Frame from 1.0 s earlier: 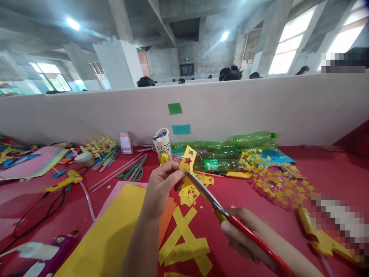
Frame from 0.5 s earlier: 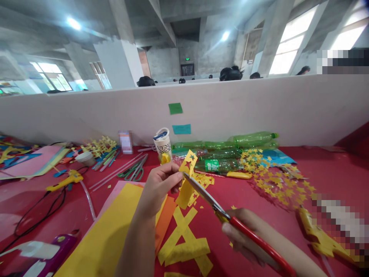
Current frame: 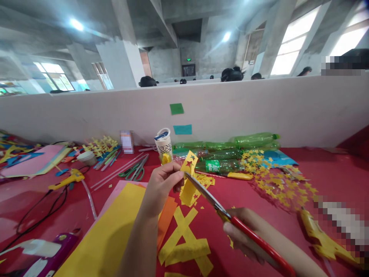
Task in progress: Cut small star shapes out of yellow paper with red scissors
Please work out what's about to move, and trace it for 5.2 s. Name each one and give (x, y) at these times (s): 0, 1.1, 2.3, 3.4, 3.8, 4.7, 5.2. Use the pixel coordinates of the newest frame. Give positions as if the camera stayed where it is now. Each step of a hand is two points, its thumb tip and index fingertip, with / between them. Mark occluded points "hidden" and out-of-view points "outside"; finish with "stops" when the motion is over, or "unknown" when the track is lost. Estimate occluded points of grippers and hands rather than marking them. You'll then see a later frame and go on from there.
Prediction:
yellow paper strip with star-shaped holes: (189, 169) (188, 167) (195, 168) (203, 177) (202, 179) (201, 170) (197, 168)
right hand: (220, 222)/(237, 242) (221, 216)/(232, 240) (217, 220)/(234, 241) (220, 220)/(235, 242) (223, 222)/(236, 244) (220, 221)/(233, 243) (217, 218)/(230, 245)

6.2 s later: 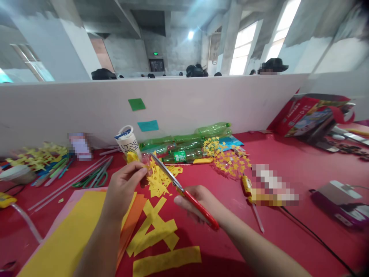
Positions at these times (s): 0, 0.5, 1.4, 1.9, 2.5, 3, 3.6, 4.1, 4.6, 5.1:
red-handled scissors: (184, 192) (220, 175) (209, 175) (200, 159) (199, 160) (206, 156) (211, 153) (203, 159) (207, 158) (206, 158)
yellow paper strip with drawn star outlines: hidden hidden (187, 172) (176, 164) (179, 166) (180, 165) (186, 164) (183, 168) (181, 167) (179, 167)
left hand: (147, 169)/(148, 173) (176, 183)/(178, 187) (176, 169)/(180, 163) (165, 164)/(169, 160) (170, 168)/(170, 161) (167, 165)/(166, 165) (166, 170)/(166, 164) (174, 172)/(174, 172) (169, 167)/(171, 164) (170, 168)/(174, 166)
right hand: (172, 200)/(189, 210) (210, 174)/(213, 184) (199, 182)/(204, 187) (189, 165)/(196, 170) (189, 165)/(194, 178) (195, 164)/(199, 176) (198, 161)/(203, 177) (191, 168)/(197, 182) stops

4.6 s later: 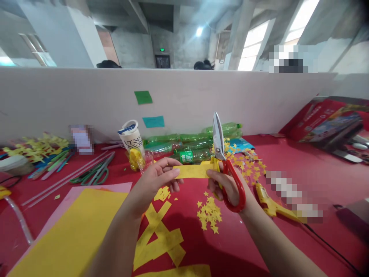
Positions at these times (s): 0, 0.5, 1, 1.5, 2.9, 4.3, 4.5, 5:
red-handled scissors: (225, 162) (224, 161) (225, 169) (204, 181) (194, 194) (193, 194) (194, 192) (201, 188)
yellow paper strip with drawn star outlines: (194, 171) (192, 171) (183, 181) (149, 168) (140, 163) (140, 163) (141, 165) (153, 160)
left hand: (181, 170)/(182, 166) (182, 172)/(186, 169) (200, 185)/(198, 207) (169, 163)/(177, 172) (161, 162)/(160, 175) (162, 162)/(162, 173) (163, 161)/(164, 175) (148, 158)/(147, 152)
right hand: (208, 170)/(213, 190) (207, 173)/(211, 189) (205, 181)/(213, 200) (194, 194)/(199, 197) (183, 197)/(193, 213) (183, 194)/(194, 211) (184, 194)/(194, 208) (191, 192)/(204, 203)

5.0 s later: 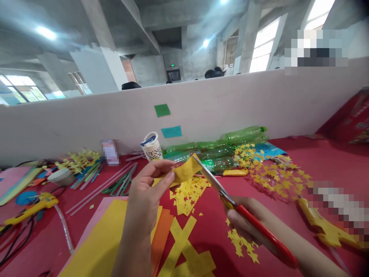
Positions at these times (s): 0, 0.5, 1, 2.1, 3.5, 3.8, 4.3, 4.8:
red-handled scissors: (235, 205) (229, 212) (230, 214) (243, 211) (229, 217) stops
yellow paper strip with drawn star outlines: (180, 173) (186, 199) (187, 202) (192, 186) (161, 176) (156, 167) stops
left hand: (175, 172)/(173, 165) (192, 175)/(195, 176) (191, 177)/(193, 181) (213, 190)/(208, 197) (181, 171)/(184, 181) (181, 170)/(181, 180) (178, 174)/(177, 186) (177, 175)/(175, 191)
right hand: (226, 211)/(240, 224) (220, 219)/(236, 231) (220, 217)/(233, 236) (235, 214)/(242, 249) (214, 219)/(227, 241) (217, 223)/(230, 241) (217, 226)/(234, 249) (218, 226)/(236, 254)

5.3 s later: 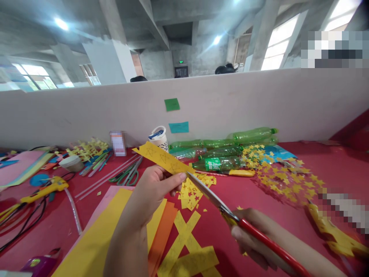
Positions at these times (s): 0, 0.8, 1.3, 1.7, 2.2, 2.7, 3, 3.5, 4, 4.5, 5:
red-handled scissors: (236, 220) (236, 220) (239, 215) (238, 214) (239, 213) (240, 213) (241, 210) (241, 213) stops
yellow paper strip with drawn star outlines: (164, 158) (163, 161) (171, 173) (173, 173) (174, 173) (173, 171) (177, 159) (176, 152) (175, 152) (188, 141) (191, 139)
left hand: (185, 174)/(181, 184) (184, 174)/(182, 187) (193, 168)/(196, 183) (194, 167)/(197, 184) (195, 168)/(198, 186) (194, 167)/(196, 182) (199, 165)/(203, 179) (194, 166)/(199, 172) (191, 168)/(194, 175) (194, 165)/(198, 170) (194, 166)/(199, 174)
right hand: (225, 228)/(249, 249) (227, 225)/(250, 247) (229, 223)/(244, 244) (233, 222)/(242, 245) (231, 212)/(238, 242) (224, 221)/(237, 247) (231, 213)/(239, 239) (230, 213)/(239, 236) (229, 215)/(239, 241) (224, 220)/(240, 241) (234, 222)/(244, 244)

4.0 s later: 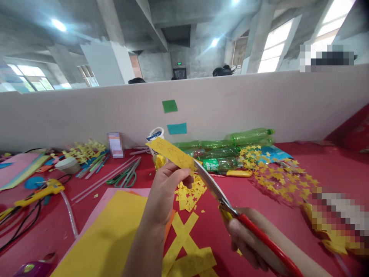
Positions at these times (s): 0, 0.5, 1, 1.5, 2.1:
yellow paper strip with drawn star outlines: (172, 153) (184, 142) (187, 141) (193, 143) (199, 148)
right hand: (225, 216)/(236, 242) (220, 220)/(236, 241) (230, 222)/(240, 244) (228, 221)/(239, 243) (226, 221)/(239, 246)

